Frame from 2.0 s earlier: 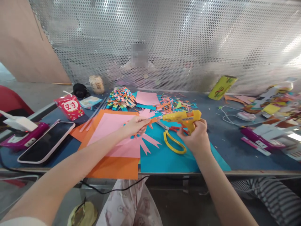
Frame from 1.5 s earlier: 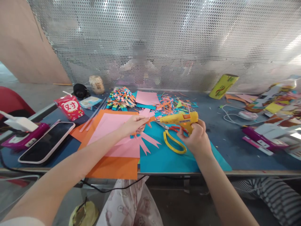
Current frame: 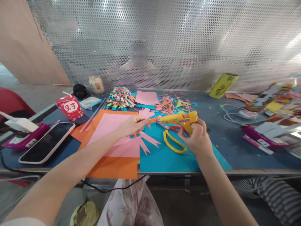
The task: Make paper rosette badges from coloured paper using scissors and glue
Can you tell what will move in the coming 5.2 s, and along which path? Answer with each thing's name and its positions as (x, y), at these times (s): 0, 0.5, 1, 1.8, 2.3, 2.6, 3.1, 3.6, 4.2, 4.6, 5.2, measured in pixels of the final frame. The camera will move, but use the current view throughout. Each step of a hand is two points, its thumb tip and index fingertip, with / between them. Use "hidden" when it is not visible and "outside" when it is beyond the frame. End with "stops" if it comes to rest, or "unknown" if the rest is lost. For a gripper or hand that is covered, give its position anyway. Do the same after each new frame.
yellow hot glue gun: (182, 119) (188, 117) (199, 123) (200, 126) stops
orange paper strip: (150, 121) (147, 118) (147, 112) (141, 102) (151, 103) (152, 100) (160, 100) (154, 114) (152, 117) (154, 124) (157, 122)
paper rosette with pink ribbon tails: (137, 131) (137, 131) (137, 131) (137, 131) (133, 129) (132, 124) (129, 112) (130, 110) (131, 111) (133, 113) (137, 117)
left hand: (151, 120)/(148, 128) (147, 120)/(145, 126) (148, 117)/(149, 120) (142, 114)/(146, 107) (134, 127)/(129, 123) (133, 119)/(132, 111) (128, 114)/(129, 110) (121, 121)/(126, 120) (123, 121)/(126, 122) (124, 124)/(129, 124) (128, 126)/(132, 128)
right hand: (181, 128)/(187, 126) (183, 127)/(194, 123) (188, 125)/(189, 127) (140, 109)/(143, 109) (152, 105)/(156, 106) (155, 101)/(159, 104) (162, 101)/(166, 102) (160, 120)/(155, 118) (158, 123)/(153, 124) (153, 125)/(147, 122) (151, 119)/(145, 117)

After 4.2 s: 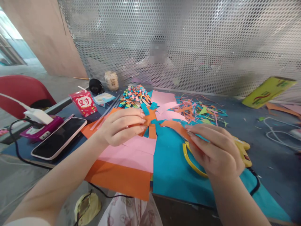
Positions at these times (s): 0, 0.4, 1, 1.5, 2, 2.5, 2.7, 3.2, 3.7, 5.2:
orange paper strip: (180, 130) (181, 140) (188, 139) (183, 142) (181, 141) (180, 112) (179, 113) (179, 112) (178, 112) (167, 103)
paper rosette with pink ribbon tails: (150, 117) (152, 120) (155, 125) (154, 125) (153, 124) (155, 128) (155, 128) (154, 129) (154, 128) (153, 121)
left hand: (139, 129)/(143, 132) (140, 133)/(147, 135) (145, 137)/(150, 141) (141, 135)/(148, 136) (146, 132)/(149, 134) (151, 125)/(147, 117) (151, 124)/(147, 116) (151, 124)/(147, 116) (150, 123)/(147, 117) (87, 122)/(63, 122)
right hand: (186, 139)/(181, 142) (179, 140)/(173, 138) (177, 133)/(171, 130) (174, 137)/(168, 135) (173, 136)/(166, 133) (174, 125)/(177, 113) (172, 125)/(175, 113) (171, 123)/(175, 112) (167, 127)/(172, 115) (165, 125)/(166, 117)

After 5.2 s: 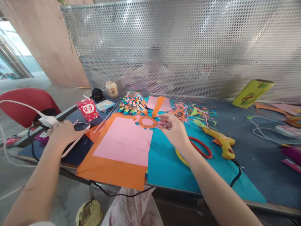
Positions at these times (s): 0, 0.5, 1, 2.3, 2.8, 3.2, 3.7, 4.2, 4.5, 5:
orange paper strip: (158, 106) (158, 105) (160, 104) (163, 141) (163, 137) (163, 124) (166, 118) (164, 139) (165, 142) (165, 138)
right hand: (157, 125)/(158, 118) (158, 124)/(158, 118) (158, 124)/(159, 117) (161, 130)/(148, 127) (157, 131)/(148, 124) (156, 126)/(154, 121) (156, 126)/(155, 123) (155, 130)/(152, 123) stops

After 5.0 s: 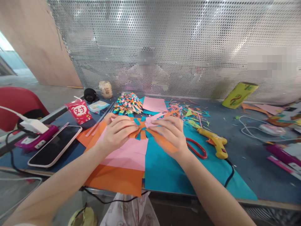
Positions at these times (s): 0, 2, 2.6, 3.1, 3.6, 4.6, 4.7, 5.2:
yellow hot glue gun: (216, 141) (219, 139) (165, 124) (162, 123) (159, 123) (202, 133) (206, 138) (206, 138)
orange paper strip: (162, 141) (149, 135) (150, 135) (148, 135) (148, 134) (147, 125) (147, 125) (149, 129)
paper rosette with pink ribbon tails: (142, 126) (139, 121) (139, 120) (138, 121) (138, 120) (136, 120) (136, 120) (137, 118)
left hand: (135, 129)/(138, 129) (139, 125)/(132, 116) (138, 122)/(132, 116) (138, 122)/(131, 116) (138, 122)/(131, 116) (135, 118)/(131, 120) (135, 118)/(132, 119) (137, 119)/(132, 115)
right hand: (154, 132)/(149, 127) (209, 136)/(218, 141) (169, 133)/(175, 127) (169, 132)/(173, 129) (170, 134)/(172, 129) (189, 130)/(196, 128) (182, 130)/(186, 127) (148, 135)/(151, 144)

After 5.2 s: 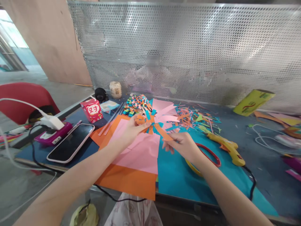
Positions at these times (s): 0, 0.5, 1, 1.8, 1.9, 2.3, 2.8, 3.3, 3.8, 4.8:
paper rosette with pink ribbon tails: (151, 121) (154, 126) (156, 129) (155, 129) (155, 129) (155, 130) (160, 131) (159, 137) (160, 138) (158, 136)
left hand: (152, 123)/(145, 118) (155, 129)/(148, 114) (157, 133)/(150, 117) (158, 129)/(152, 126) (159, 129)/(151, 127) (158, 130)/(151, 129) (148, 116)/(152, 130) (158, 137)/(153, 122) (160, 137)/(153, 122) (152, 147)/(152, 148)
right hand: (162, 139)/(165, 148) (164, 137)/(168, 148) (162, 136)/(172, 147) (165, 140)/(163, 134) (166, 139)/(163, 137) (168, 139)/(162, 139) (168, 133)/(170, 135) (172, 131)/(167, 125) (171, 132)/(169, 130) (169, 136)/(165, 139)

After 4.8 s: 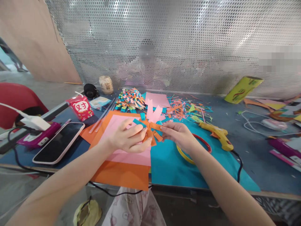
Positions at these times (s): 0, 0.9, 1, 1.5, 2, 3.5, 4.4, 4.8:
left hand: (144, 140)/(143, 141) (148, 145)/(148, 150) (148, 146)/(148, 150) (145, 128)/(144, 126) (147, 128)/(140, 120) (149, 129)/(143, 120) (151, 130)/(144, 120) (150, 125)/(143, 119)
right hand: (159, 127)/(157, 131) (156, 129)/(161, 134) (156, 129)/(161, 134) (167, 117)/(163, 131) (160, 124)/(158, 118) (160, 124)/(159, 122) (161, 123)/(159, 120) (166, 118)/(165, 122)

